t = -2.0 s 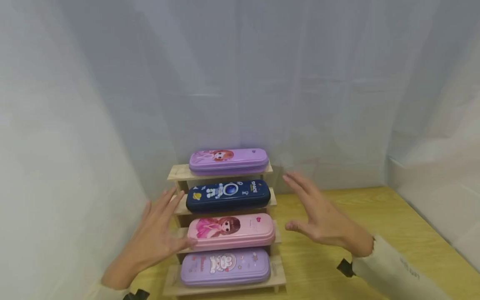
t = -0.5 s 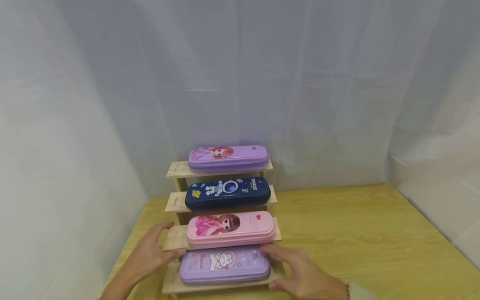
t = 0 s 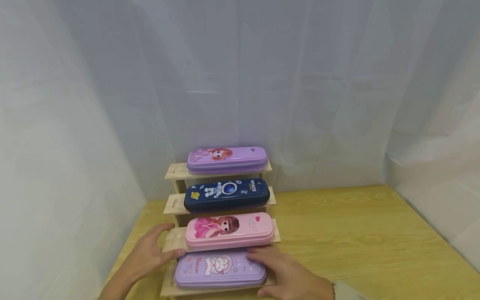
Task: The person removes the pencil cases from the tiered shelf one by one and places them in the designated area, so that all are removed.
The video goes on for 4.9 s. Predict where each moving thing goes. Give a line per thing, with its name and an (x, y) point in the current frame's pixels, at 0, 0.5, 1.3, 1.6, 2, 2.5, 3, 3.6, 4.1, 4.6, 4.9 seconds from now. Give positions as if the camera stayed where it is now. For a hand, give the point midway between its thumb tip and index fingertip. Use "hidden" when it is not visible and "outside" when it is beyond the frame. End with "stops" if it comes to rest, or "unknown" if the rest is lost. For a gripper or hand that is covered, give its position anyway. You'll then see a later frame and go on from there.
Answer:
lavender bunny pencil case: (221, 268) (217, 269) (221, 284) (229, 274) (251, 234) (299, 174) (314, 186) (300, 215) (299, 221) (300, 227) (314, 229)
right hand: (245, 267) (232, 266) (234, 281) (246, 272) (268, 241) (305, 191) (314, 198) (301, 223) (295, 230) (300, 223) (305, 189)

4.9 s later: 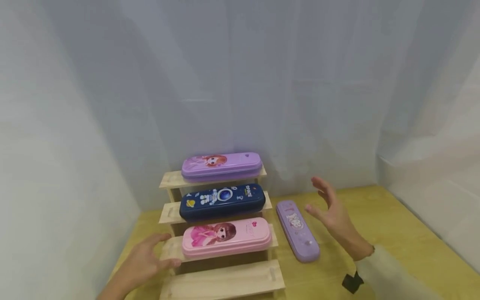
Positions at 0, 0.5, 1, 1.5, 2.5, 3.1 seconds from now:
pink princess pencil case: (227, 237) (227, 237) (227, 237) (226, 238) (225, 240) (240, 223)
right hand: (300, 192) (271, 194) (250, 223) (248, 228) (240, 232) (258, 219)

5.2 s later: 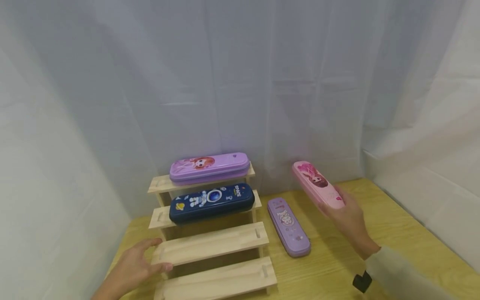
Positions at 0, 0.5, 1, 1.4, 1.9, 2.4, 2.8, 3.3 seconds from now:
pink princess pencil case: (318, 187) (314, 205) (310, 213) (310, 215) (310, 217) (312, 220) stops
right hand: (319, 192) (314, 208) (310, 218) (310, 223) (313, 219) (315, 173) (309, 137) (268, 132)

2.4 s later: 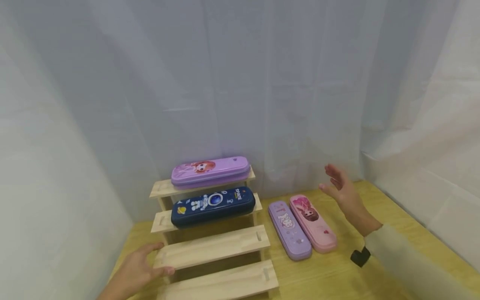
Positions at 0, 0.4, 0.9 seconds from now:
right hand: (315, 175) (307, 139) (268, 136)

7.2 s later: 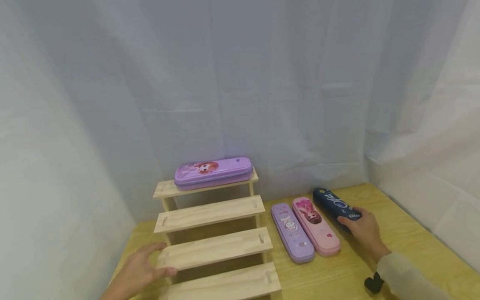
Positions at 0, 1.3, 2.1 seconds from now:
right hand: (337, 210) (338, 204) (330, 132)

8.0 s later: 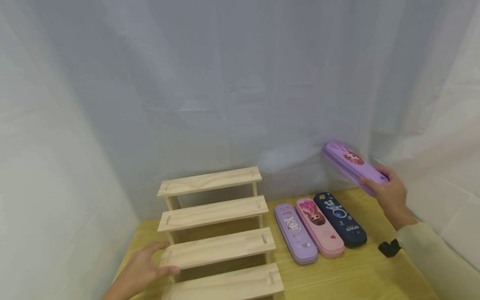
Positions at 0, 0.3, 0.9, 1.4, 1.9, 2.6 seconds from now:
purple princess pencil case: (356, 167) (363, 178) (365, 199) (360, 207) (359, 210) (359, 211)
right hand: (357, 172) (363, 183) (366, 201) (361, 212) (362, 212) (361, 199)

